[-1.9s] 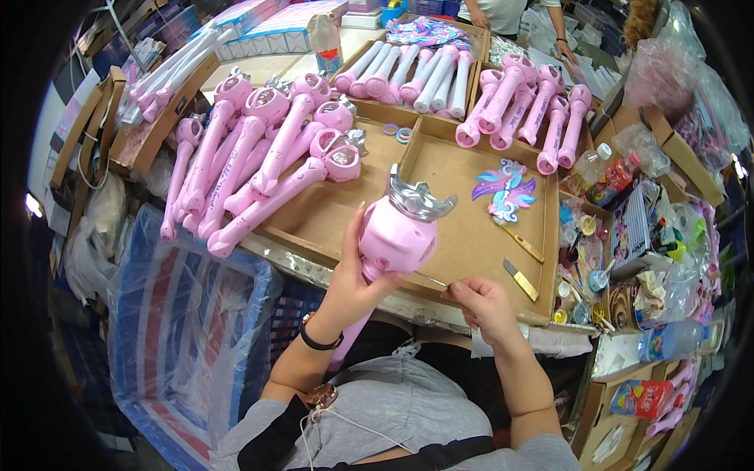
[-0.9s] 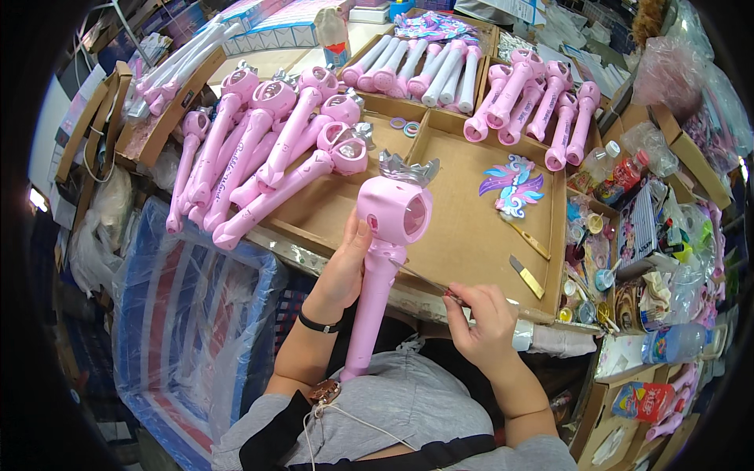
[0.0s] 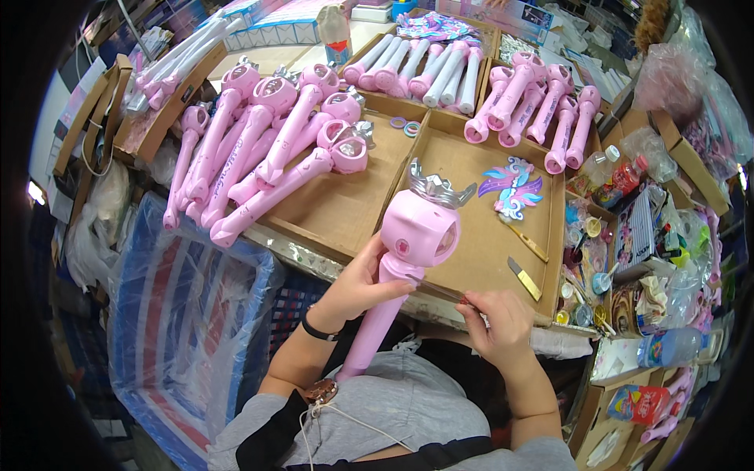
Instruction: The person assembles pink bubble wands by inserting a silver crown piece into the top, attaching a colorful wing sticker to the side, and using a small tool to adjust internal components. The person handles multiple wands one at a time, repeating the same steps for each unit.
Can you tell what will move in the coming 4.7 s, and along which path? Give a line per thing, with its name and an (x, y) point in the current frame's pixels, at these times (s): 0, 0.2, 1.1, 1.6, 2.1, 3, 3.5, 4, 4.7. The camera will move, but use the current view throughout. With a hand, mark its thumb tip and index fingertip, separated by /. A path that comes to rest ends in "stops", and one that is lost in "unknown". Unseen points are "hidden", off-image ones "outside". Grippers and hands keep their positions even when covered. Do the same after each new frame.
pink bubble wand with silver crown: (399, 271) (405, 274) (415, 277) (422, 288) (380, 253) (398, 271) (415, 288) (413, 305) (412, 298)
small screwdriver: (455, 296) (458, 299) (459, 302) (457, 315) (455, 286) (458, 285) (462, 313) (454, 319) (443, 328)
left hand: (414, 289)/(404, 231) (422, 294)/(406, 234) (431, 296)/(415, 228) (435, 303)/(420, 235) (343, 218)/(401, 225) (402, 276)/(388, 226) (418, 308)/(405, 238) (408, 331)/(404, 255) (412, 321)/(413, 256)
right hand: (458, 306)/(469, 297) (462, 310)/(472, 301) (464, 313)/(476, 315) (466, 312)/(476, 346) (465, 301)/(472, 291) (462, 296)/(466, 290) (460, 299)/(450, 312) (445, 328)/(447, 347) (446, 325)/(440, 348)

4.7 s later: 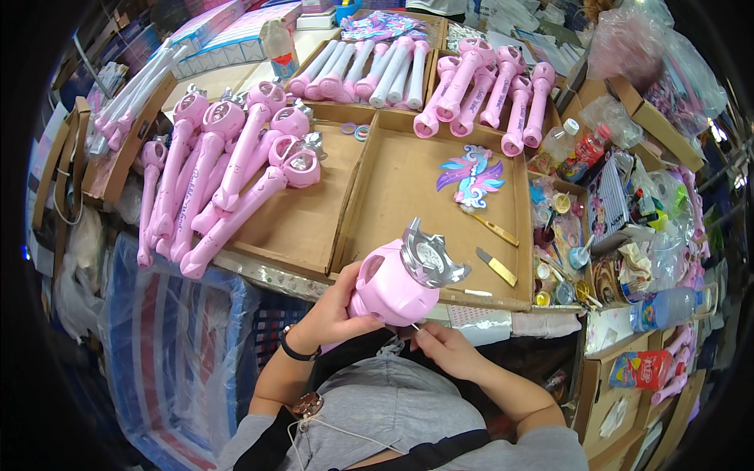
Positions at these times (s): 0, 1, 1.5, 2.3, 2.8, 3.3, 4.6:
pink bubble wand with silver crown: (379, 304) (371, 291) (342, 288) (390, 340) (397, 345) (330, 261) (374, 254)
small screwdriver: (418, 329) (419, 332) (446, 246) stops
left hand: (383, 327)/(375, 262) (366, 298)/(371, 249) (317, 281)/(356, 259) (391, 361)/(395, 294) (387, 376)/(394, 305) (283, 255)/(351, 228) (334, 252)/(366, 210)
right hand: (421, 325)/(420, 349) (428, 319)/(394, 341) (449, 274)/(442, 268) (478, 316)/(454, 289) (445, 350)/(435, 339) (395, 341)/(403, 290) (381, 356)/(391, 334)

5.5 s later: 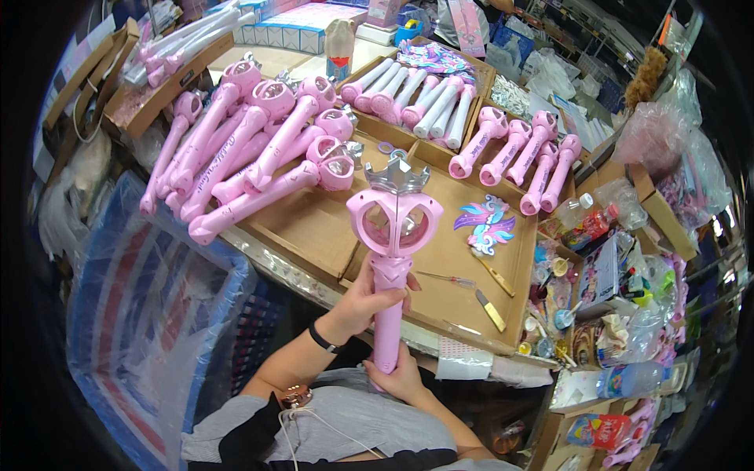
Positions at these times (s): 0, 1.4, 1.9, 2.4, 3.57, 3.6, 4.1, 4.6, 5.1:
pink bubble wand with silver crown: (391, 268) (339, 301) (315, 298) (330, 298) (373, 296) (374, 297) (368, 289) (364, 264) (395, 293)
colorful wing piece: (490, 233) (490, 233) (489, 228) (433, 247) (498, 302) (497, 309) (485, 271) (416, 310) (505, 302)
left hand: (401, 295)/(398, 251) (267, 279)/(332, 224) (327, 239)/(368, 256) (341, 239)/(389, 242) (341, 250)/(397, 265) (344, 252)/(399, 269) (337, 241)/(389, 262) (312, 218)/(393, 225) (401, 273)/(394, 234)
right hand: (364, 364)/(380, 341) (404, 341)/(406, 335) (472, 244)/(481, 243) (463, 284)/(448, 275) (417, 294)/(404, 299) (419, 294)/(405, 301) (422, 297)/(412, 311) (375, 336)/(364, 337) (425, 295)/(423, 295)

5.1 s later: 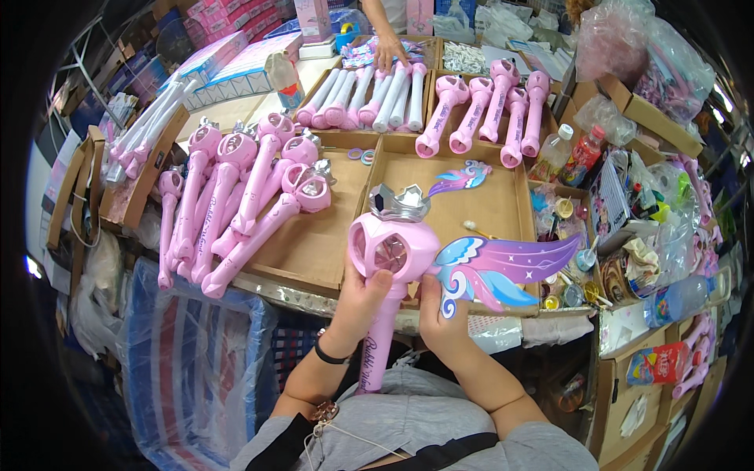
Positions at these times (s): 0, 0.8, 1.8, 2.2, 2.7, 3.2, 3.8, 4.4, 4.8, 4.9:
pink bubble wand with silver crown: (389, 288) (374, 283) (388, 285) (390, 284) (391, 287) (394, 286) (374, 284) (371, 303) (385, 320) (386, 321)
colorful wing piece: (491, 267) (477, 241) (474, 240) (471, 243) (498, 250) (482, 245) (444, 233) (398, 217) stops
yellow-handled knife: (499, 277) (499, 277) (499, 277) (499, 277) (499, 277) (499, 277) (499, 277) (498, 270) (495, 250) (464, 259)
left hand: (383, 269)/(374, 234) (353, 252)/(369, 238) (359, 250)/(388, 246) (360, 246)/(393, 246) (358, 243)/(406, 254) (368, 247)/(396, 251) (339, 246)/(387, 252) (364, 251)/(398, 266) (382, 269)/(411, 279) (383, 270)/(412, 282)
right hand: (416, 283)/(415, 283) (430, 279)/(421, 294) (417, 269)/(416, 281) (410, 275)/(394, 277) (449, 261)/(435, 282) (424, 266)/(415, 277) (421, 270)/(421, 285) (510, 278)/(516, 271) (502, 260)/(506, 255) (481, 268)/(483, 260)

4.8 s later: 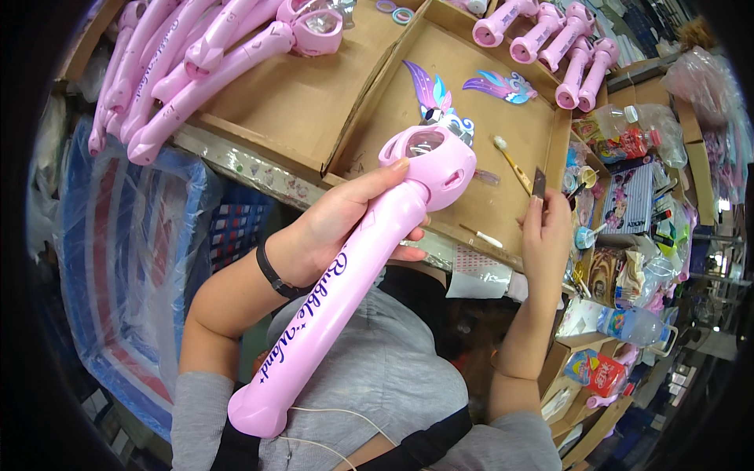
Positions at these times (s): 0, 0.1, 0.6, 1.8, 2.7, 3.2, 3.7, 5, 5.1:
pink bubble wand with silver crown: (377, 233) (378, 235) (380, 238) (380, 235) (364, 191) (269, 139) (272, 126) (364, 139) (361, 157)
small screwdriver: (483, 175) (483, 175) (483, 175) (483, 175) (483, 175) (471, 185) (285, 129) (472, 150) (478, 168)
yellow-handled knife: (538, 194) (519, 195) (448, 179) (448, 170) hidden hidden hidden (536, 223) (536, 223)
left hand: (395, 161)/(425, 186) (396, 164)/(425, 190) (398, 166)/(427, 197) (395, 167)/(426, 197) (380, 119)/(408, 154) (234, 56)/(327, 68) (254, 52)/(327, 58) (349, 56)/(417, 113) (351, 73)/(415, 123)
right hand: (529, 204)/(533, 199) (516, 207)/(521, 198) (455, 192)/(461, 181) (460, 180)/(467, 181) (512, 98)/(522, 84) (471, 202)/(483, 191) (416, 176)/(413, 159) (473, 180)/(457, 190) (472, 196)/(462, 197)

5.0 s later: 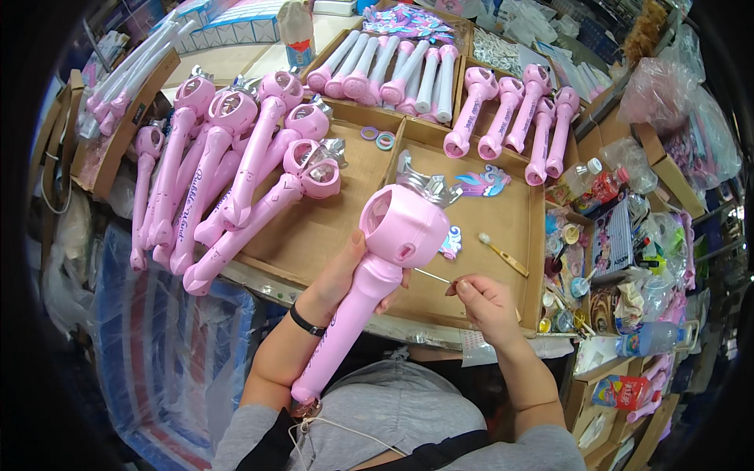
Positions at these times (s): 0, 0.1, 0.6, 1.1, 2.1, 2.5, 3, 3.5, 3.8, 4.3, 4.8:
pink bubble wand with silver crown: (375, 280) (374, 292) (401, 321) (397, 326) (431, 322) (435, 322) (387, 309) (346, 284) (360, 289) (393, 299) (398, 302)
small screwdriver: (445, 280) (449, 291) (521, 317) (510, 326) (500, 327) (497, 323) (502, 308) (465, 323) (465, 323) hidden hidden
colorful wing piece: (451, 241) (451, 241) (451, 241) (451, 241) (451, 241) (451, 241) (451, 241) (420, 234) (465, 224) (506, 283) (507, 301)
left hand: (352, 226)/(408, 250) (356, 237)/(408, 256) (381, 270)/(426, 286) (382, 278)/(419, 293) (449, 333)/(429, 279) (452, 332)/(432, 279) (397, 324)/(367, 254) (291, 255)/(344, 239) (321, 264)/(371, 247) (379, 275)/(394, 242) (386, 286)/(397, 249)
right hand: (458, 286)/(449, 293) (459, 298)/(454, 298) (507, 324)/(519, 312) (497, 334)/(508, 322) (490, 337)/(490, 331) (497, 330)/(485, 337) (495, 309)/(484, 309) (432, 246)/(449, 252) (452, 255)/(450, 261) (432, 298)/(424, 304) (430, 301)/(424, 300)

